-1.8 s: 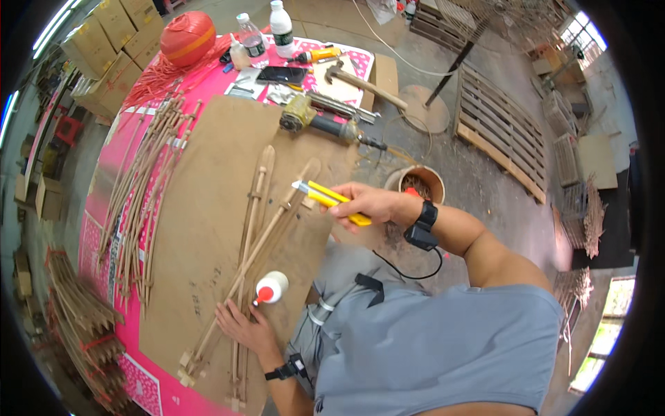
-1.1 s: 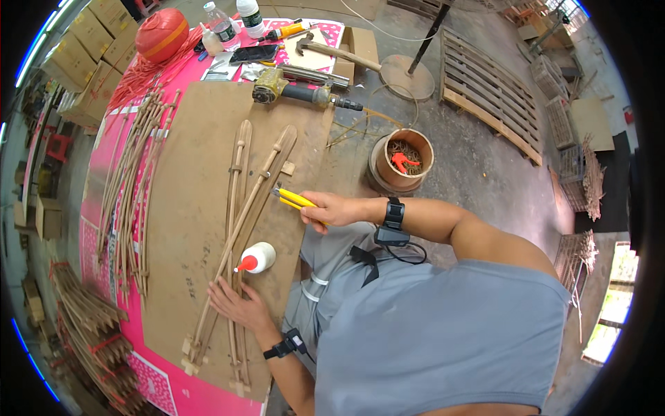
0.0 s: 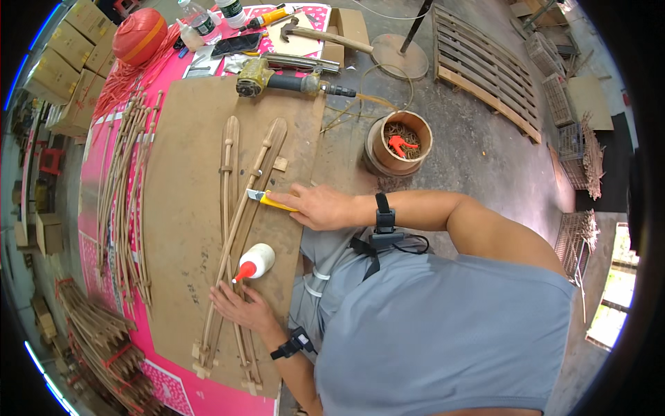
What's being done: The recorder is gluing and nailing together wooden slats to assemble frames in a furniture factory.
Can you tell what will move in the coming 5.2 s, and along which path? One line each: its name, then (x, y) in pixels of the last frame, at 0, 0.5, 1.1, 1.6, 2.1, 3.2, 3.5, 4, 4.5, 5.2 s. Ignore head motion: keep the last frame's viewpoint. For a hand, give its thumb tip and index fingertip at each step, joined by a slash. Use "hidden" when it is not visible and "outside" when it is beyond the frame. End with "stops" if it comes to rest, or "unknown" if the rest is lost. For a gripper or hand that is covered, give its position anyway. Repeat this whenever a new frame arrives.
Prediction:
yellow utility knife: (274, 201) (272, 199) (272, 193) (272, 192) (271, 193) (262, 144) (266, 141) (292, 183) (272, 181) (238, 233)
crossed slat frame with rods attached: (229, 244) (229, 244) (229, 244) (229, 244) (229, 244) (229, 244) (229, 244) (229, 250) (189, 247) (195, 308)
right hand: (295, 215)/(271, 193) (292, 214)/(268, 193) (291, 213)/(267, 192) (291, 211)/(267, 191) (291, 214)/(265, 194) (274, 136)/(266, 138) (279, 142)/(271, 150) (298, 196)/(303, 195) (281, 200)/(281, 191) (288, 262)/(227, 231)

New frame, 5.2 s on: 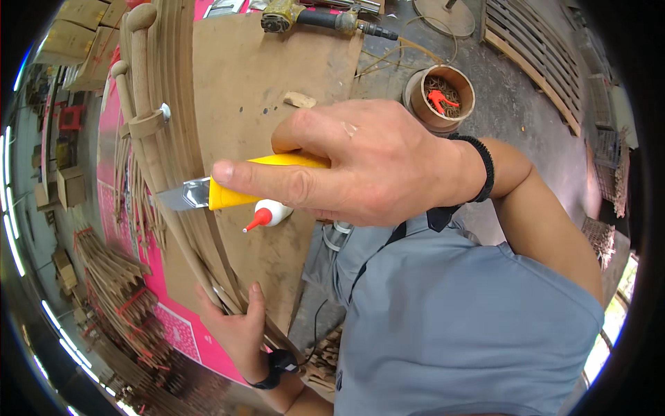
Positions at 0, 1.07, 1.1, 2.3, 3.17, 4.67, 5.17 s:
yellow utility knife: (249, 182) (257, 172) (257, 175) (261, 173) (288, 105) (224, 164) (224, 164)
crossed slat frame with rods attached: (203, 260) (216, 261) (217, 262) (215, 271) (157, 293) hidden hidden
left hand: (252, 284)/(210, 271) (259, 293)/(224, 280) (260, 294)/(224, 281) (255, 294)/(223, 287) (169, 322)/(131, 294) unknown
right hand: (306, 217)/(232, 181) (309, 200)/(248, 160) (312, 199)/(250, 161) (318, 202)/(258, 157) (298, 127)/(286, 104) (248, 155)/(217, 158) (255, 158)/(221, 157)

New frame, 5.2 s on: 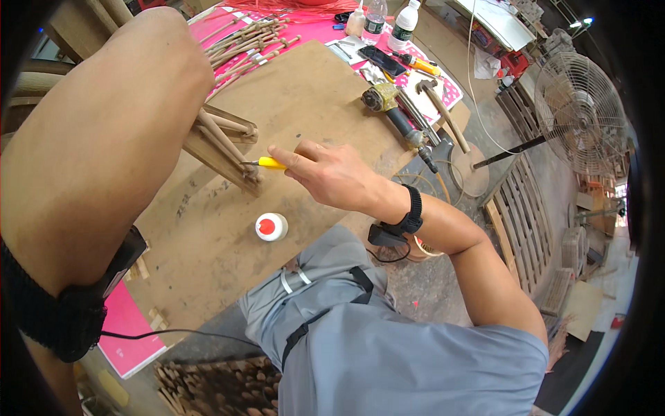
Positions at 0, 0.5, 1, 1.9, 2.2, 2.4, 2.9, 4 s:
yellow utility knife: (270, 162) (268, 167) (269, 171) (268, 176) (267, 178) (265, 176) (266, 178) (360, 123)
right hand: (294, 178)/(275, 155) (297, 181)/(275, 159) (297, 186)/(277, 163) (308, 194)/(279, 163) (295, 194)/(276, 165) (297, 193)/(276, 165) (294, 192)/(275, 167) (354, 141)/(360, 120)

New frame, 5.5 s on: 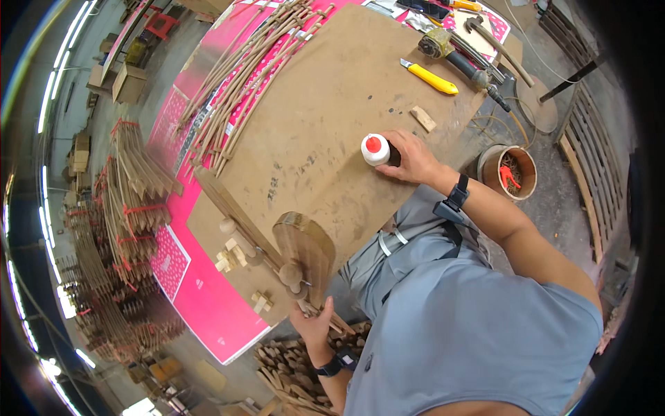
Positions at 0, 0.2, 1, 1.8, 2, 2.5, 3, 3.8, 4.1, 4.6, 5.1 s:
crossed slat frame with rods attached: (294, 276) (283, 278) (217, 317) (217, 300) (219, 313) (220, 320) stops
white glue bottle with red nozzle: (376, 150) (374, 151) (387, 138) (391, 135) (394, 131) (396, 126) (387, 113) (370, 106) (381, 110) (383, 172) (387, 185)
crossed pair of flat wooden slats: hidden hidden hidden hidden hidden hidden hidden (391, 405) outside (241, 377) (262, 192)
left hand: (328, 298)/(305, 290) (322, 299)/(299, 293) (244, 314)/(230, 321) (236, 296)/(222, 304) (247, 306)/(227, 317) (296, 350)/(274, 365) (326, 382)/(317, 397) (385, 396)/(381, 403) outside (243, 355)/(235, 345) (316, 138)/(322, 137)
right hand: (381, 169)/(379, 138) (380, 170)/(375, 139) (392, 152)/(392, 125) (397, 150)/(397, 119) (401, 146)/(399, 113) (401, 139)/(398, 107) (390, 130)/(386, 102) (374, 121)/(373, 99) (381, 123)/(379, 102) (386, 182)/(381, 154) (389, 197)/(385, 171)

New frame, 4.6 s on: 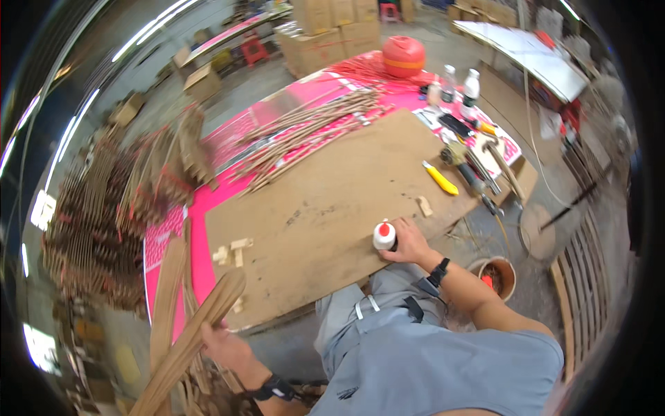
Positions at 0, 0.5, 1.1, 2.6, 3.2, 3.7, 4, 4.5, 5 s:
yellow utility knife: (441, 179) (441, 179) (441, 179) (432, 173) (435, 129) (442, 132) stops
crossed pair of flat wooden slats: (182, 348) (288, 214) (313, 206) (336, 225) (346, 226) (354, 220) (337, 225) (341, 234) (331, 235)
left hand: (198, 329)/(195, 319) (344, 197)/(348, 199) (328, 226)/(316, 205) (310, 248)/(308, 226) (332, 246)/(329, 225) (346, 245)/(341, 224) (353, 243)/(344, 215) (358, 249)/(346, 225) (347, 252)/(336, 227)
right hand: (383, 250)/(387, 227) (382, 261)/(386, 239) (383, 262)/(387, 241) (436, 191)/(439, 181) (442, 140)/(445, 136) (416, 225)/(415, 214) (399, 259)/(397, 237) (383, 261)/(388, 235) (387, 259)/(392, 236)

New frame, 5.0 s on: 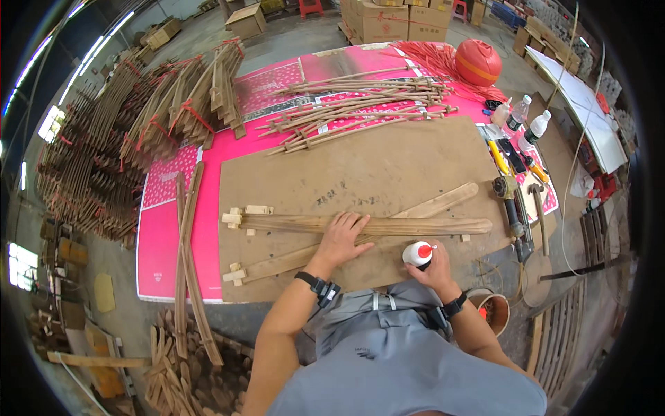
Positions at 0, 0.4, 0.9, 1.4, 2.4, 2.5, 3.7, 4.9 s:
white glue bottle with red nozzle: (419, 255) (418, 253) (425, 251) (423, 253) (424, 252) (424, 252) (441, 249) (439, 250)
crossed pair of flat wooden slats: (364, 226) (358, 227) (384, 230) stops
bunch of thin knobbed wooden rods: (359, 109) (359, 109) (359, 109) (362, 116) (370, 114) (371, 113) (370, 115) (382, 137)
left hand: (371, 246)/(368, 216) (365, 245)/(357, 217) (351, 163)/(347, 152) (347, 128)/(348, 119) (359, 129)/(359, 128) (360, 131)/(359, 131) (351, 80)/(341, 78) (359, 134)/(360, 123)
right hand: (408, 265)/(421, 243) (406, 266)/(419, 243) (406, 268)/(419, 245) (405, 277)/(418, 251) (405, 275)/(417, 250) (405, 275)/(417, 250) (418, 272)/(435, 253) (414, 272)/(432, 253)

